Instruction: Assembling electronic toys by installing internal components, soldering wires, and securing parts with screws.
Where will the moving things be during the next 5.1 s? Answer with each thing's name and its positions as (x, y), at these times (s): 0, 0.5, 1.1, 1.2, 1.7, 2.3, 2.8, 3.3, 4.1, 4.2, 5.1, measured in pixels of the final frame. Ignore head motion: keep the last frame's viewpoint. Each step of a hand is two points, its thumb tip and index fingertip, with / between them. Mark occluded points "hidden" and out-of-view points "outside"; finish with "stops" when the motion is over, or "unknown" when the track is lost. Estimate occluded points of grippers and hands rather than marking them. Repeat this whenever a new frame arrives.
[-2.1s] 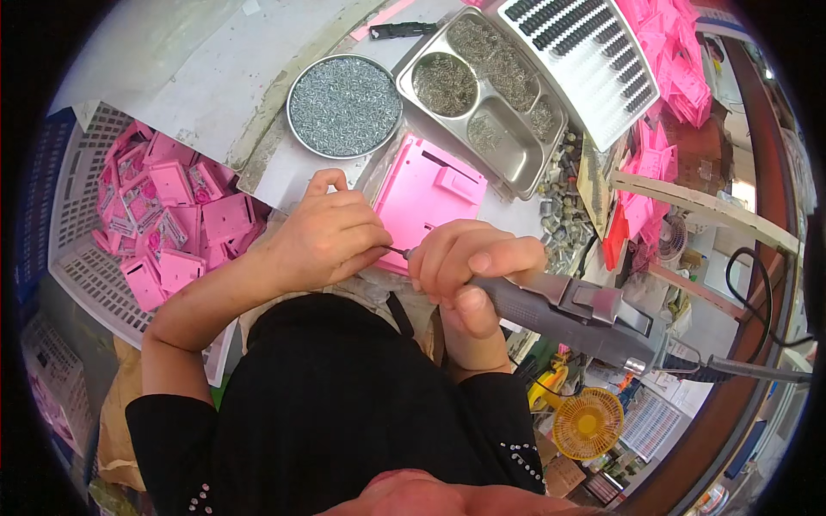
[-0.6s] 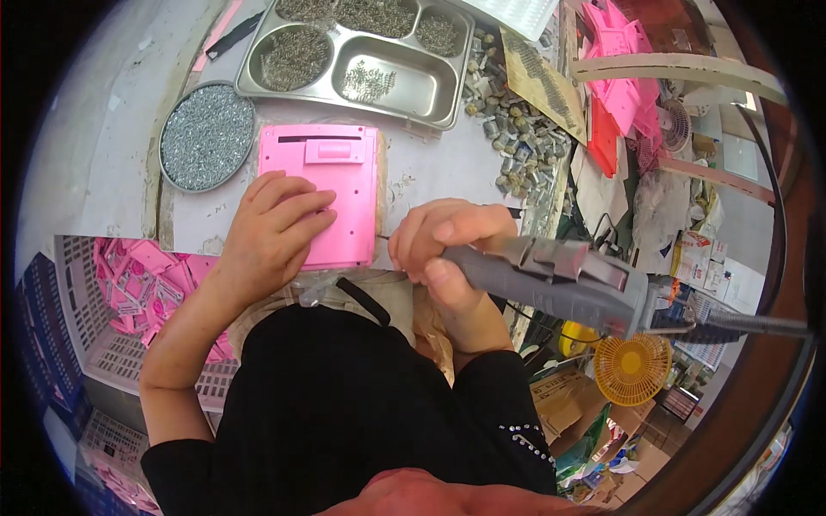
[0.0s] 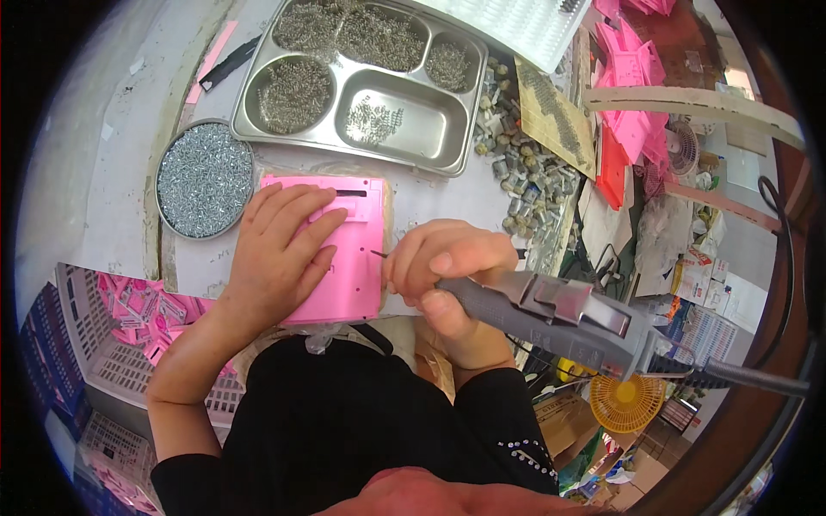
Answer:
gray electric screwdriver: (549, 316) (598, 238) (553, 282) (551, 288) (569, 368) (611, 271) (619, 132) (622, 132) (655, 152) (673, 155) (653, 66)
closed pink toy panel: (325, 248) (331, 249) (321, 240) (321, 240) (324, 250) (218, 312) (151, 374) hidden hidden hidden hidden
open pink toy panel with circuit board: hidden hidden hidden hidden hidden hidden hidden hidden outside outside (315, 278)
left hand: (324, 251)/(340, 212) (325, 233)/(331, 194) (331, 291)/(346, 260) (333, 289)/(346, 258) (322, 266)/(330, 249) (201, 303)/(170, 286) (145, 371)/(120, 367) (142, 292)/(132, 272) unknown
right hand: (425, 314)/(444, 260) (447, 236)/(473, 195) (412, 235)/(439, 194) (403, 233)/(431, 195) (439, 296)/(460, 238) (510, 199)/(531, 160) (545, 99)/(574, 70) (543, 111)/(574, 85) (531, 134)/(574, 101) (556, 142)/(622, 116) (362, 232)/(351, 187)

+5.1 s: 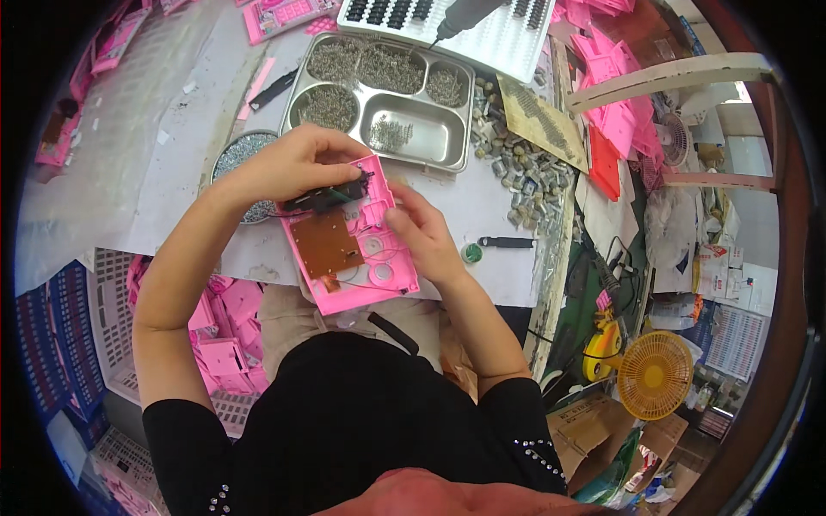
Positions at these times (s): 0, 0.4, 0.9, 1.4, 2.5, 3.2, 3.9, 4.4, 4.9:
black round plastic wheel: hidden hidden hidden hidden hidden (359, 209) (370, 269) stops
left hand: (355, 175)/(367, 162) (337, 300)/(344, 281) (363, 291)/(368, 258) (318, 306)/(323, 297) (316, 306)/(316, 295) (316, 308)/(314, 296) (313, 306)/(313, 293) (307, 308)/(309, 296) (350, 209)/(357, 195)
right hand: (386, 213)/(375, 183) (392, 221)/(391, 197) (375, 302)/(376, 255) (357, 311)/(349, 277) (381, 69)/(383, 63) (381, 222)/(378, 203) (376, 281)/(380, 268) (429, 239)/(436, 222) (489, 160)/(492, 145)

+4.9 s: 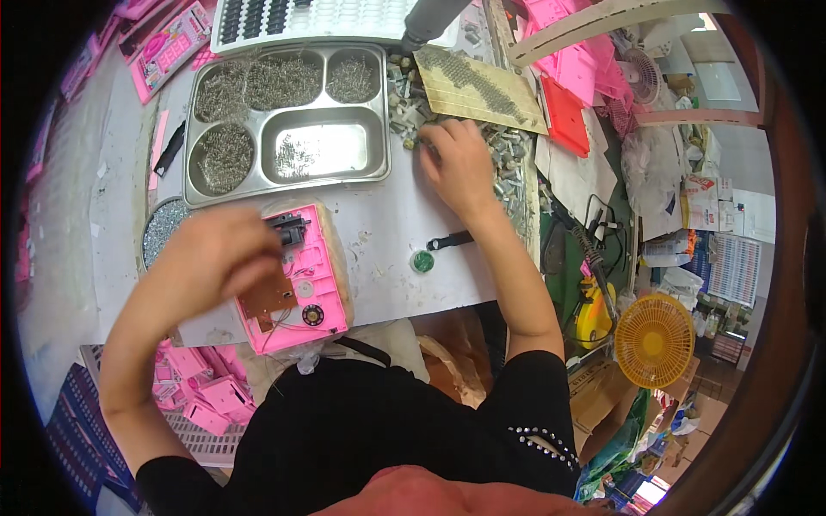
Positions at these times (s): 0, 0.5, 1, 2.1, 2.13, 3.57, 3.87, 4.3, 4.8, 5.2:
white plastic latch: hidden hidden hidden hidden hidden (359, 290) (315, 289) stops
left hand: (266, 265)/(269, 248) (302, 136)/(295, 131) (336, 140)/(332, 128) (319, 335)/(334, 333) (318, 334)/(334, 332) (296, 289)/(295, 281) (283, 300)/(283, 288) (324, 278)/(318, 264) (322, 276)/(318, 271) (313, 279)/(306, 276)
right hand: (424, 148)/(423, 130) (407, 174)/(410, 164) (395, 219)/(391, 210) (334, 332)/(330, 327) (335, 333)/(332, 327) (368, 310)/(362, 282) (343, 294)/(330, 281) (342, 306)/(335, 291) stops

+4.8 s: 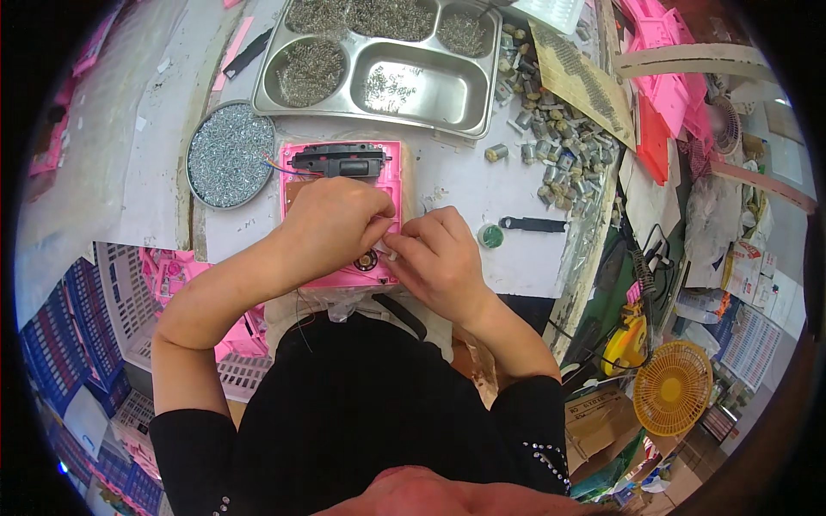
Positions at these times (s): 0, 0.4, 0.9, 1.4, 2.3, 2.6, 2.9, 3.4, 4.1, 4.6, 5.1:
small silver motor: hidden hidden hidden hidden hidden hidden hidden (531, 170) (500, 246) (500, 236) (512, 242)
left hand: (383, 222)/(380, 216) (375, 222)/(367, 217) (348, 234)/(342, 225) (354, 257)/(350, 249) (421, 207)/(424, 196) (446, 211)/(452, 204) (492, 146)/(489, 138) (553, 52)/(556, 48) (509, 159)/(524, 158) (354, 266)/(365, 259) (378, 285)/(384, 278)
right hand: (393, 258)/(391, 240) (397, 256)/(394, 238) (398, 244)/(394, 227) (425, 223)/(420, 207) (533, 146)/(529, 134) (520, 140)/(520, 138) (516, 139)/(517, 133) (547, 176)/(539, 177) (508, 258)/(511, 260) (498, 248)/(504, 220) (502, 258)/(512, 228)

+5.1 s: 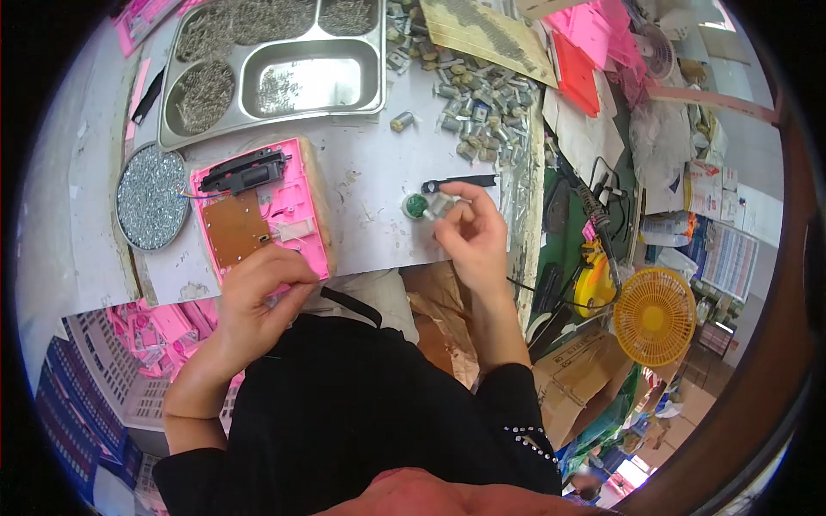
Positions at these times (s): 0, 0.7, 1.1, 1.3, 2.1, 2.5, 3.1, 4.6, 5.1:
small silver motor: (439, 206) (345, 252) (348, 257) (350, 263) (298, 275) (298, 256) (298, 195) hidden hidden
left hand: (309, 284)/(311, 276) (328, 278)/(316, 251) (325, 281)/(314, 258) (327, 282)/(314, 264) (288, 282)/(277, 273) (268, 269)/(255, 255) (226, 225)/(216, 212) (206, 239)/(189, 216) (190, 209)/(185, 206)
right hand: (431, 225)/(436, 193) (350, 273)/(339, 231) (349, 278)/(341, 235) (344, 285)/(347, 244) (311, 284)/(296, 270) (310, 262)/(299, 245) (307, 206)/(303, 181) (246, 217)/(245, 203) (223, 210)/(220, 192)

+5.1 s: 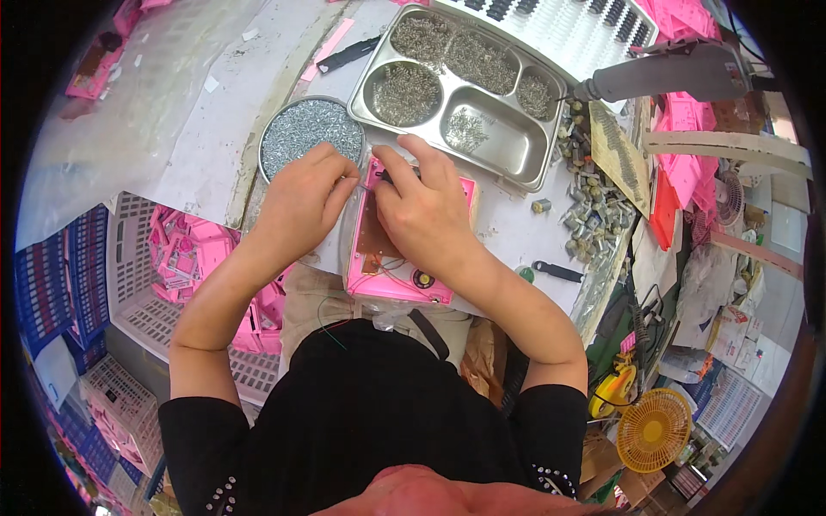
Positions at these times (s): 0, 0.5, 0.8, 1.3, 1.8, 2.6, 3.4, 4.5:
small silver motor: hidden hidden hidden hidden hidden (429, 215) (450, 223) (447, 223)
left hand: (352, 183)/(347, 177) (362, 200)/(364, 189) (404, 211)/(408, 195) (413, 217)/(419, 205) (375, 236)/(383, 223) (380, 222)/(392, 204) (437, 230)/(440, 221) (429, 238)/(440, 230)
right hand: (386, 202)/(389, 185) (421, 213)/(424, 202) (438, 213)/(443, 202) (433, 222)/(437, 212) (416, 222)/(413, 212) (440, 221)/(446, 214) (453, 245)/(465, 236) (643, 360)/(638, 360)

